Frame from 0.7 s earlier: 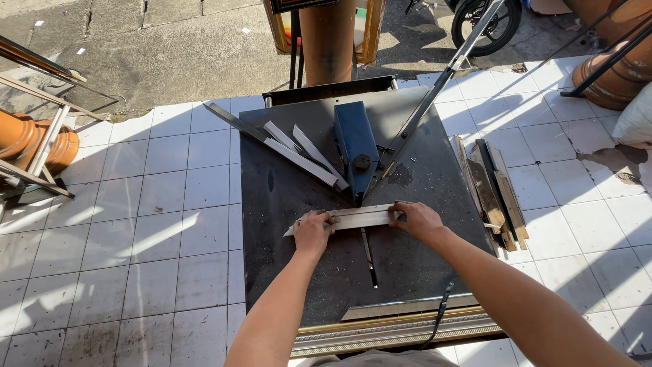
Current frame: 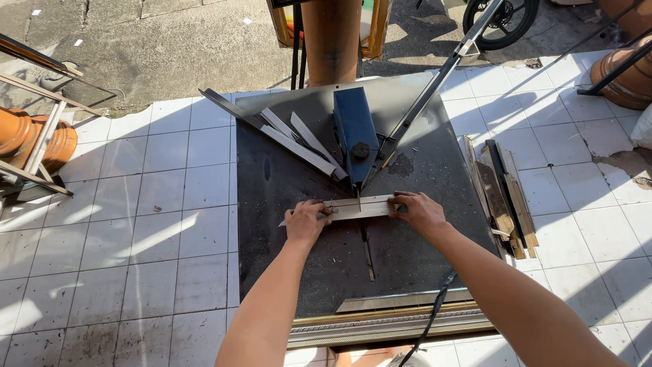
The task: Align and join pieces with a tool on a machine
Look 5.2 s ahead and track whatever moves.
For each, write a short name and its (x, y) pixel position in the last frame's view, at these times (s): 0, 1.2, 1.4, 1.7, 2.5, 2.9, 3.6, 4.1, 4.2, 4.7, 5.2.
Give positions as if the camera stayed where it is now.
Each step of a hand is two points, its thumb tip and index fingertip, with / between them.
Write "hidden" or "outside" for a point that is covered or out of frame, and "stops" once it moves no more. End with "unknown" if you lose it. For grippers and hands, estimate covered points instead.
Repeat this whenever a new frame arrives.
wide white mitred moulding: (349, 210) (402, 286) (400, 277) (429, 227) (445, 229) stops
short white moulding offcut: hidden (424, 240) (432, 238) (455, 213) (457, 204) stops
narrow grey mitred strip: (404, 301) (404, 301) (404, 301) (404, 301) (408, 321) (372, 286) (346, 254) (348, 227) (348, 224) (346, 216) (324, 237)
long gold-edged ornate moulding: (387, 325) (387, 325) (387, 325) (387, 325) (387, 357) (359, 320) (352, 318) stops
left hand: (334, 224)/(331, 220) (390, 299)/(386, 278) (370, 299)/(364, 289) (348, 339)/(342, 326) (369, 364)/(368, 345) (334, 333)/(329, 303) (312, 268)/(315, 255) (330, 240)/(325, 235) (328, 235)/(325, 230) (328, 226)/(325, 220) (300, 259)/(306, 245)
right hand: (386, 218)/(389, 206) (421, 264)/(436, 243) (401, 300)/(406, 264) (429, 249)/(440, 228) (422, 366)/(411, 336) (416, 303)/(410, 280) (389, 273)/(392, 251) (394, 235)/(399, 227) (391, 229)/(397, 223) (392, 219)/(394, 213) (438, 235)/(447, 227)

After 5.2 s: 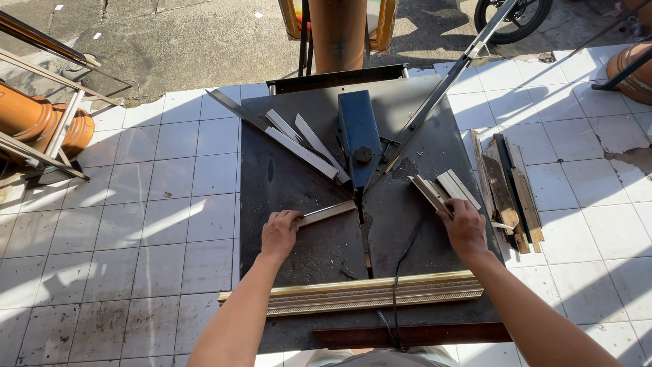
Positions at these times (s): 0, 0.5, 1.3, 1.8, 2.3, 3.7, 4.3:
narrow grey mitred strip: (324, 214) (358, 215) (360, 199) (352, 183) (355, 201) (412, 191) (412, 191)
long gold-edged ornate moulding: (350, 295) (350, 295) (350, 295) (350, 295) (350, 295) (323, 287) (286, 227)
left hand: (300, 231)/(305, 217) (337, 226)/(336, 216) (338, 206)/(330, 203) (334, 190)/(328, 192) (335, 215)/(331, 208) (323, 308)/(335, 280) (310, 239)/(315, 215)
right hand: (433, 209)/(442, 202) (389, 223)/(391, 213) (396, 200)/(395, 196) (384, 188)/(391, 180) (388, 209)/(396, 200) (487, 233)/(488, 256) (388, 236)/(388, 211)

